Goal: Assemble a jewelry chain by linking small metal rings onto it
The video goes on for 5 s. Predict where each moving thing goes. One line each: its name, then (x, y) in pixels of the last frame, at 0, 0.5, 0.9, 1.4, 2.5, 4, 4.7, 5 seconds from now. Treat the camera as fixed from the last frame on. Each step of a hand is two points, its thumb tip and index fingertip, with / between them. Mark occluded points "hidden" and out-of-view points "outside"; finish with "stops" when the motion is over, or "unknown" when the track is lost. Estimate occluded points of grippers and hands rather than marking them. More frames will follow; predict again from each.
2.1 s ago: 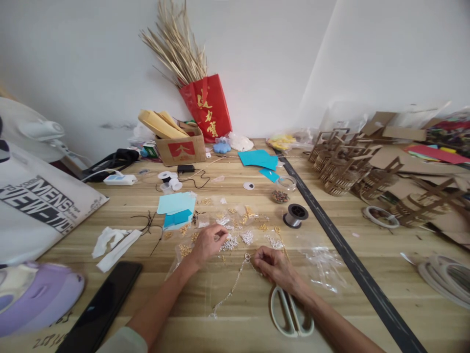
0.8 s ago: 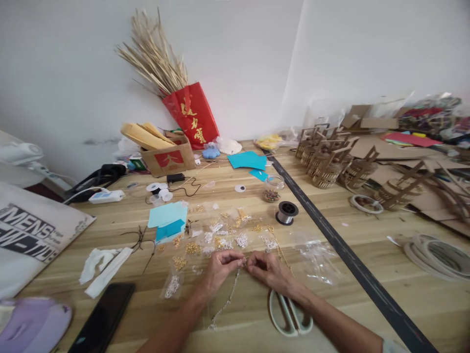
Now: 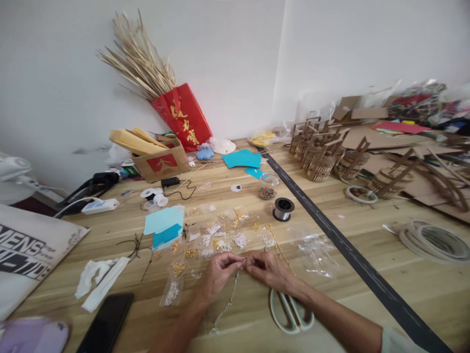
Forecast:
thin beaded jewelry chain with ring clasp: (233, 292) (233, 293) (233, 292) (232, 292) (232, 292) (223, 311) (225, 310) (227, 310)
left hand: (246, 264)/(244, 263) (246, 266)/(246, 267) (247, 269)/(246, 266) (247, 270)/(243, 270) (244, 267)/(245, 271) (247, 273)/(247, 277) (245, 275)/(246, 280) (241, 277)/(244, 282)
right hand: (248, 269)/(248, 274) (249, 270)/(248, 274) (249, 270)/(248, 274) (249, 270)/(248, 274) (249, 264)/(247, 268) (242, 275)/(248, 279) stops

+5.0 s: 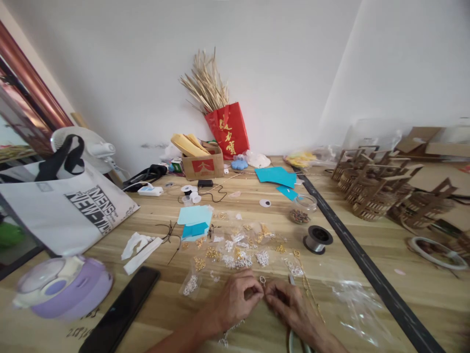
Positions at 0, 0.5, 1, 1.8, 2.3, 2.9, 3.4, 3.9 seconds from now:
thin beaded jewelry chain with ring clasp: (241, 323) (242, 322) (248, 309) (246, 310) (247, 312) (249, 306) stops
left hand: (260, 294)/(264, 301) (256, 295)/(259, 301) (245, 274)/(246, 281) (221, 252)/(217, 269) (220, 250)/(217, 265) (240, 257)/(241, 263) (244, 268)/(245, 275) (233, 277)/(238, 284)
right hand: (265, 296)/(269, 305) (265, 297)/(268, 306) (266, 295)/(270, 306) (265, 295)/(272, 306) (265, 295)/(271, 305) (268, 291)/(273, 298) (271, 286)/(275, 293) (270, 286)/(275, 294)

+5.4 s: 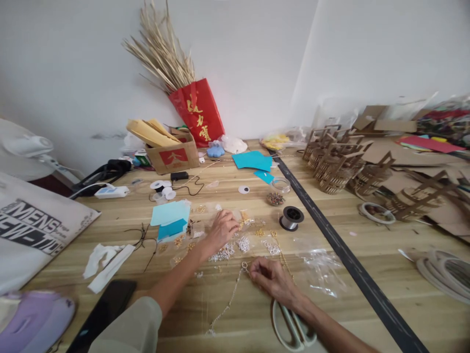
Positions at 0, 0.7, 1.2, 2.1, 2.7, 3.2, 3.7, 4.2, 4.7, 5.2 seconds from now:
left hand: (240, 228)/(240, 230) (240, 229)/(239, 231) (241, 228)/(239, 232) (240, 227)/(240, 231) (240, 225)/(240, 229) (240, 234)/(238, 233) (241, 267)/(239, 266) (244, 277)/(241, 275) stops
right hand: (251, 274)/(253, 279) (251, 275)/(253, 278) (250, 271)/(255, 275) (251, 267)/(256, 271) (250, 268)/(256, 271) (249, 269)/(255, 271) (249, 272)/(253, 274) (247, 278)/(248, 283) (246, 284)/(249, 288) (245, 284)/(249, 287)

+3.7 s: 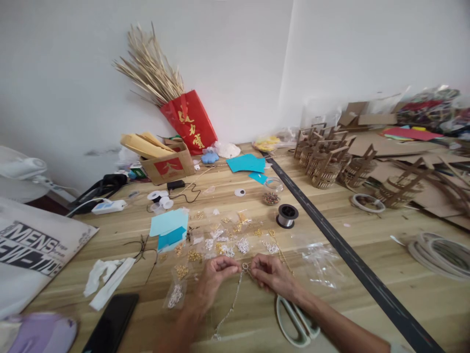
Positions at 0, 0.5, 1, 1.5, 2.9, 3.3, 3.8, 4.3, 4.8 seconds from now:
left hand: (240, 268)/(239, 268) (244, 277)/(242, 276) (244, 278)/(243, 278) (245, 279)/(243, 279) (247, 282)/(245, 279) (247, 281)/(243, 284) (241, 277)/(240, 283) stops
right hand: (249, 272)/(253, 274) (247, 278)/(249, 283) (247, 284)/(250, 288) (246, 284)/(250, 287) (245, 282)/(250, 287) (244, 283)/(250, 288) (249, 268)/(250, 275) (245, 286)/(246, 284) (248, 284)/(249, 287)

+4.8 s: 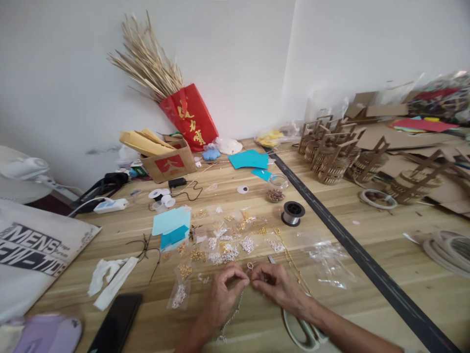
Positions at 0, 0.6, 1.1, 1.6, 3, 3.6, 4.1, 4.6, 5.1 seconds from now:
left hand: (248, 280)/(248, 287) (246, 281)/(249, 288) (244, 283)/(249, 288) (244, 284)/(250, 290) (226, 243)/(227, 251) (227, 241)/(226, 249) (227, 246)/(229, 247) (241, 272)/(239, 271) (245, 276)/(242, 273)
right hand: (254, 285)/(255, 288) (252, 282)/(254, 289) (253, 280)/(256, 290) (252, 282)/(257, 292) (255, 275)/(259, 282) stops

